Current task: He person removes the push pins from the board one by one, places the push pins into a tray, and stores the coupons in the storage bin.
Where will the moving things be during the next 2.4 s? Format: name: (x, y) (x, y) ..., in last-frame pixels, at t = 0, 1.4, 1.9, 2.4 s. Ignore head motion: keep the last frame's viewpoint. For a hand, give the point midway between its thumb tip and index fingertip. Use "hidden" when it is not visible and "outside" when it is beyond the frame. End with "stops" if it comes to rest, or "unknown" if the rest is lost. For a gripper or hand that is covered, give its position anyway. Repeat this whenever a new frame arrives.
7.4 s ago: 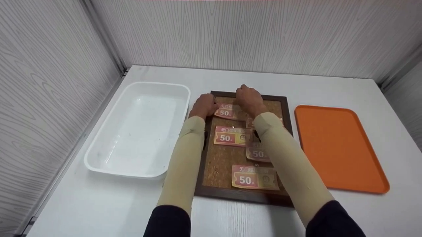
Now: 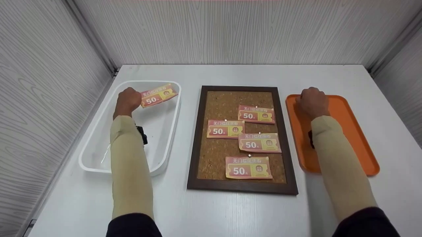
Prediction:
pink and yellow coupon: (158, 95) (159, 112) stops
left hand: (134, 91) (139, 111) (136, 103) (143, 77)

